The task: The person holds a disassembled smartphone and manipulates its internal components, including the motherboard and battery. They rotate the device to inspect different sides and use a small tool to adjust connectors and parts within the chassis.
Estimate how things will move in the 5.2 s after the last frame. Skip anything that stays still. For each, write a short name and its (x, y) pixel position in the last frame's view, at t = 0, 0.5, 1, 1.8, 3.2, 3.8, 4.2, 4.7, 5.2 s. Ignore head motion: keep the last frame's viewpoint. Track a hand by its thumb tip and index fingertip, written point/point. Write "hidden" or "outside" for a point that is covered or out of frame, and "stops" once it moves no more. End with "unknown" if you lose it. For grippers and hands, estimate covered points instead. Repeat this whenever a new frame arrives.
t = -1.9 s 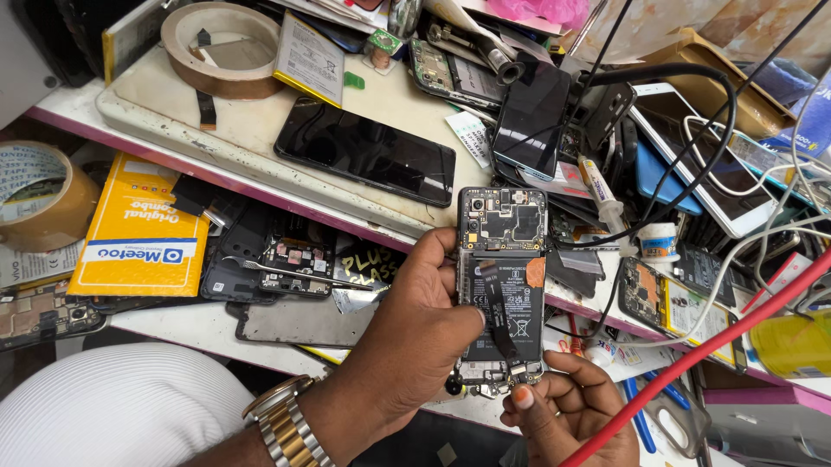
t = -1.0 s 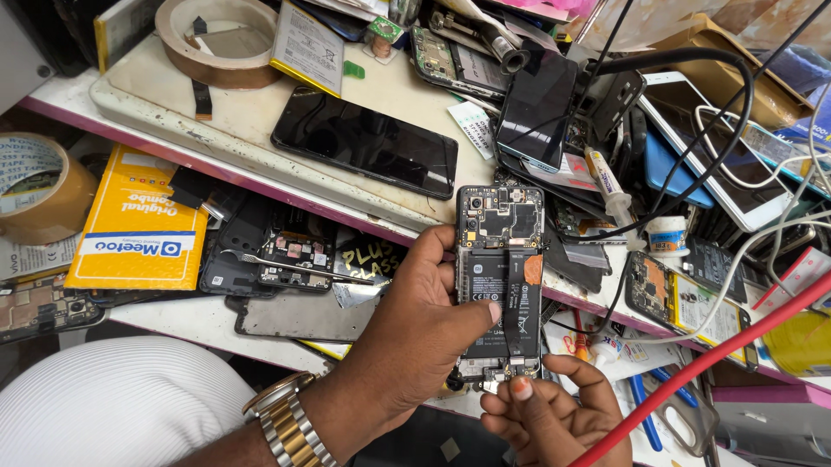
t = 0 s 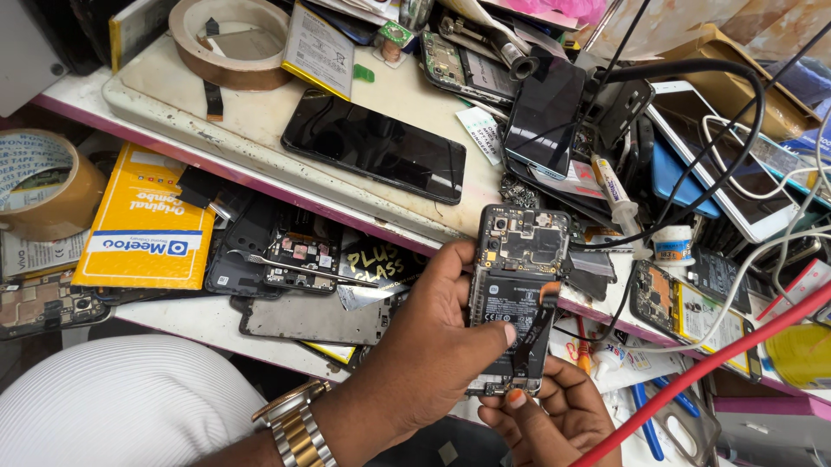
disassembled smartphone with exposed battery and motherboard: (515, 300) (533, 294) (537, 307) (543, 312) (518, 290) (528, 296) (528, 292) (539, 294) (538, 297)
left hand: (508, 330)/(506, 261) (527, 381)/(536, 279) (526, 391)/(534, 260) (512, 402)/(520, 276) (510, 368)/(520, 273) (518, 377)/(519, 284) (520, 379)/(525, 282) (529, 387)/(533, 276) (526, 388)/(523, 278)
right hand: (517, 395)/(533, 362) (534, 391)/(551, 356) (539, 393)/(557, 342) (530, 403)/(557, 342) (573, 392)/(562, 361) (561, 397)/(561, 368) (553, 395)/(553, 356) (551, 400)/(556, 362) (554, 402)/(561, 367)

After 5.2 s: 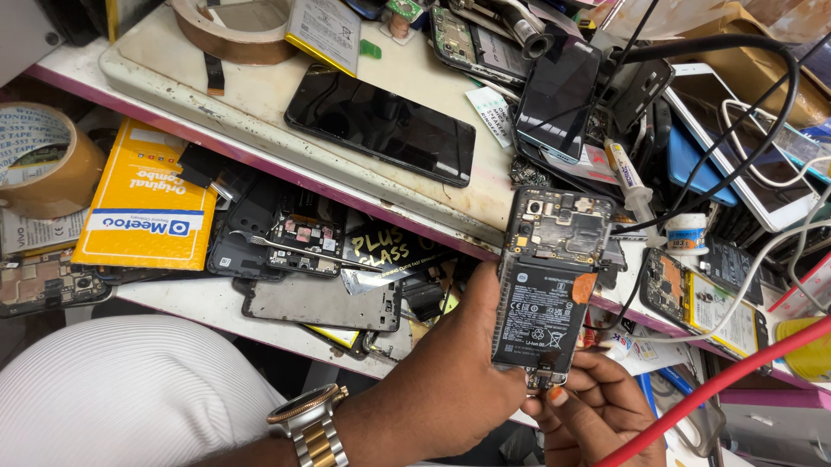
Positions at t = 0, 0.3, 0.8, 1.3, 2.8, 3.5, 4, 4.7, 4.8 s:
disassembled smartphone with exposed battery and motherboard: (549, 287) (543, 282) (539, 285) (541, 279) (529, 293) (558, 356) (569, 378) stops
left hand: (538, 378)/(536, 266) (529, 376)/(534, 275) (530, 374)/(536, 273) (523, 367)/(534, 258) (529, 339)/(534, 267) (545, 398)/(546, 345) (545, 420)/(553, 351) (547, 416)/(554, 349) (542, 418)/(548, 353)
right hand: (561, 392)/(569, 358) (576, 382)/(568, 349) (568, 381)/(567, 353) (568, 386)/(564, 350) (557, 391)/(554, 362) (599, 384)/(618, 356) (599, 389)/(605, 370) (598, 395)/(614, 356) (592, 391)/(607, 350)

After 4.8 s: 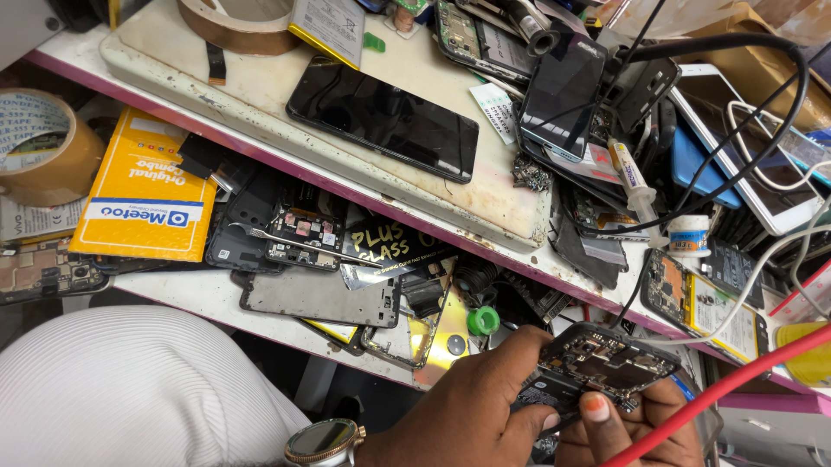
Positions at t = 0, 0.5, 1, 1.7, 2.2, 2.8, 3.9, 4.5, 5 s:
disassembled smartphone with exposed battery and motherboard: (579, 384) (583, 389) (576, 389) (574, 390) (569, 391) (564, 392) (552, 391) (543, 377) (545, 375)
left hand: (550, 421)/(556, 355) (548, 431)/(560, 355) (541, 424)/(557, 349) (541, 427)/(550, 361) (546, 415)/(539, 368) (541, 394)/(535, 375) (538, 392)/(542, 369) (526, 373)/(528, 362) (527, 378)/(525, 365)
right hand: (598, 394)/(614, 353) (594, 396)/(610, 362) (591, 401)/(601, 363) (583, 395)/(593, 361) (583, 397)/(598, 365) (571, 400)/(578, 359) (563, 388)/(590, 366) (600, 391)/(575, 351) (572, 394)/(584, 354)

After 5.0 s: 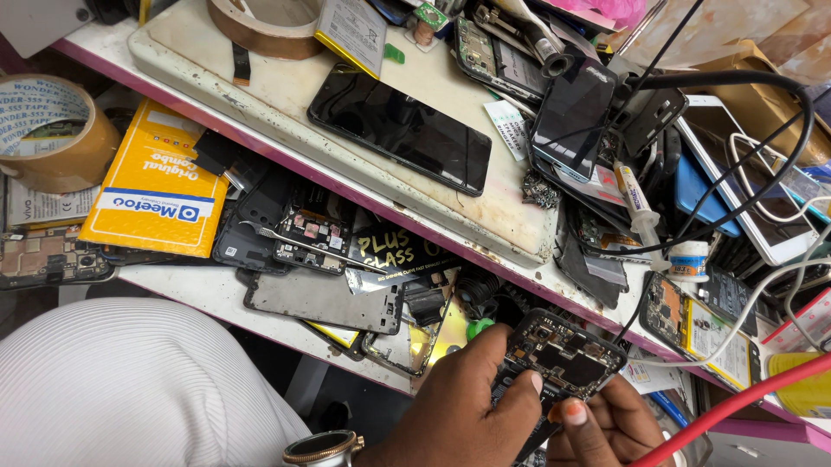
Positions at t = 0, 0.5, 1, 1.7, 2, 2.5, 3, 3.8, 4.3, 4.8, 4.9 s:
disassembled smartphone with exposed battery and motherboard: (547, 385) (550, 395) (539, 393) (538, 399) (537, 398) (534, 391) (526, 388) (525, 391) (523, 390) (530, 392) (532, 393)
left hand: (532, 387)/(529, 373) (538, 394)/(530, 380) (547, 396)/(539, 366) (544, 407)/(533, 368) (546, 407)/(532, 365) (540, 399)/(528, 365) (540, 396)/(521, 361) (537, 399)/(520, 363) (533, 403)/(520, 364) (531, 408)/(515, 363) (531, 409)/(515, 362)
right hand: (572, 405)/(584, 366) (575, 412)/(593, 377) (566, 407)/(581, 368) (568, 408)/(576, 370) (570, 408)/(578, 371) (572, 398)/(570, 359) (571, 398)/(572, 358) (561, 399)/(576, 357) (554, 399)/(570, 356) (560, 395)/(576, 355) (561, 392)/(584, 347)

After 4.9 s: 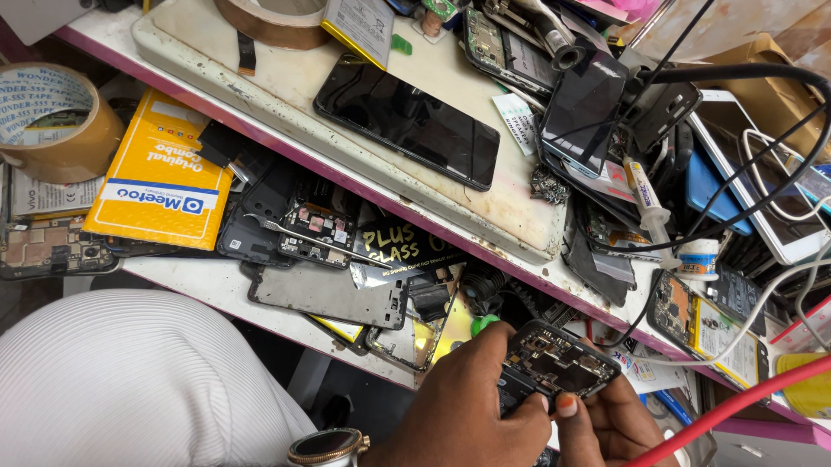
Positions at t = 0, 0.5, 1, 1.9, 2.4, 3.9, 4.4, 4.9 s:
disassembled smartphone with exposed battery and motherboard: (538, 392) (546, 393) (553, 393) (526, 339) (531, 332) (561, 370) (567, 375) (575, 373)
left hand: (538, 409)/(522, 361) (538, 414)/(520, 355) (541, 417)/(527, 354) (529, 337)/(530, 282) (517, 344)/(497, 217) (536, 415)/(567, 296) (538, 415)/(581, 299) (543, 412)/(585, 306)
right hand: (566, 392)/(590, 347) (567, 403)/(595, 351) (577, 405)/(596, 372) (570, 406)/(570, 356) (564, 405)/(569, 372) (591, 378)/(610, 387) stops

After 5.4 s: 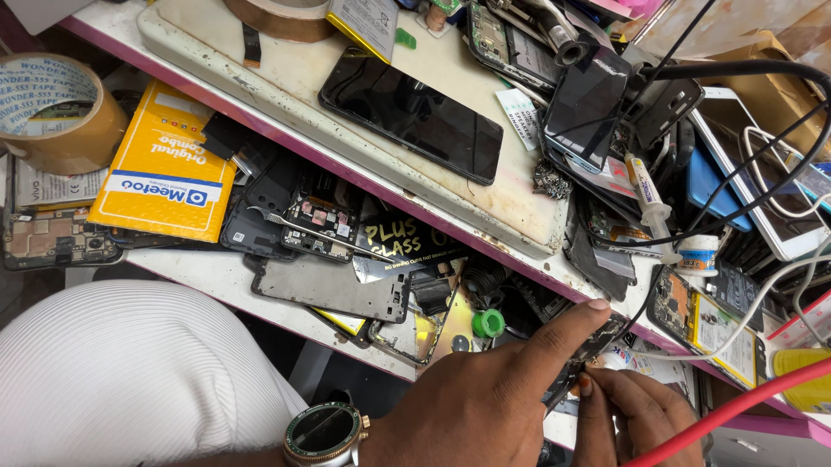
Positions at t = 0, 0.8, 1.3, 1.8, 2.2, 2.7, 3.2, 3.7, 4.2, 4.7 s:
disassembled smartphone with exposed battery and motherboard: (575, 363) (618, 368) (633, 390) (576, 374) (570, 374) (563, 374) (561, 373) (562, 375) (567, 376) (578, 380)
left hand: (541, 404)/(588, 297) (579, 441)/(628, 334) (575, 456)/(635, 360) (579, 399)/(582, 286) (572, 405)/(571, 293) (566, 398)/(561, 298) (566, 402)/(556, 305) (568, 406)/(553, 315) (560, 407)/(559, 322) (563, 414)/(565, 324)
right hand: (584, 379)/(597, 375) (613, 391)/(629, 397) (620, 403)/(665, 383) (587, 407)/(618, 394) (582, 407)/(605, 380) (585, 409)/(599, 374) (588, 407)/(598, 373) (588, 407)/(595, 377) (587, 399)/(603, 373) (588, 400)/(604, 367)

